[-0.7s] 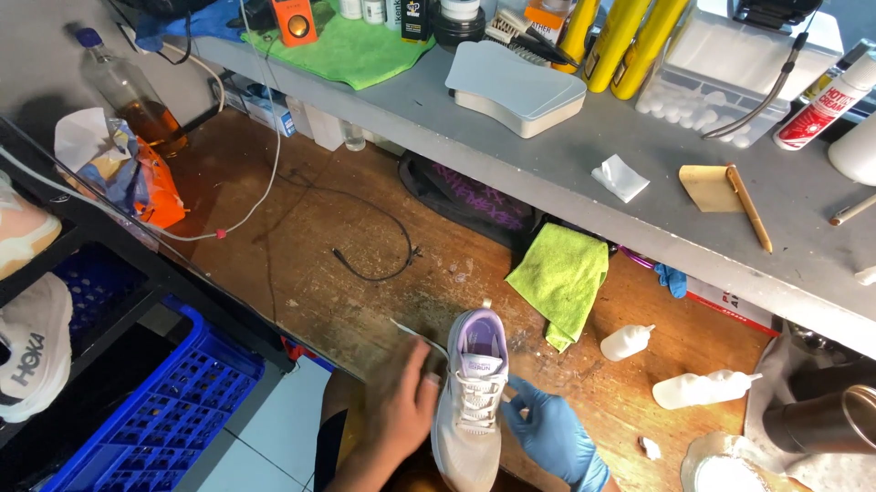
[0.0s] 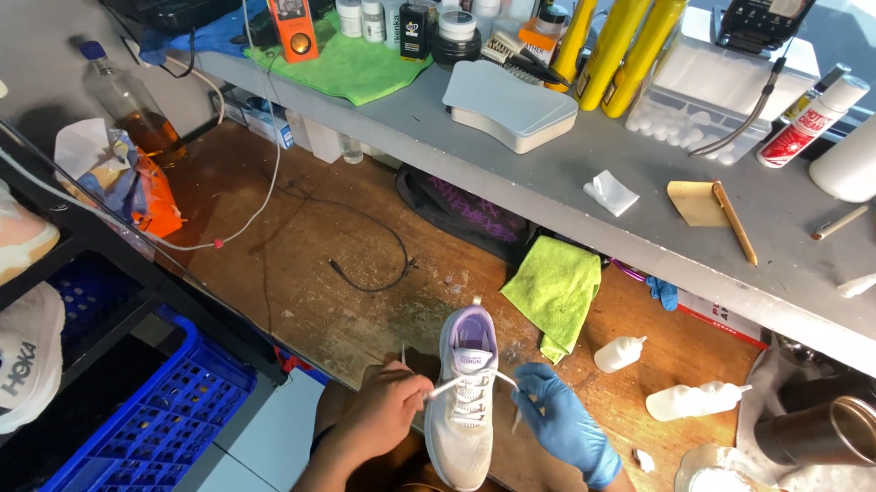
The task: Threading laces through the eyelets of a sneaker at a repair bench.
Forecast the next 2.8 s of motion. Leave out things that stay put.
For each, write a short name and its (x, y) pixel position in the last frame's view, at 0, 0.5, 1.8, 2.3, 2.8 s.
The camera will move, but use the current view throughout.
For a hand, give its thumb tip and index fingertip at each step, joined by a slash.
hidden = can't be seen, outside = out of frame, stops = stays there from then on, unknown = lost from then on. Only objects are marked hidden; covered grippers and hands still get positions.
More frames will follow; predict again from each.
white shoelace: (472, 379) (465, 368) (470, 360) stops
left hand: (419, 394)/(428, 400) (432, 342)/(440, 359) (473, 383)/(480, 366) (431, 359)/(431, 349) (488, 376)/(484, 357)
right hand: (517, 393)/(521, 405) (512, 361)/(502, 365) (485, 384)/(484, 376) unknown

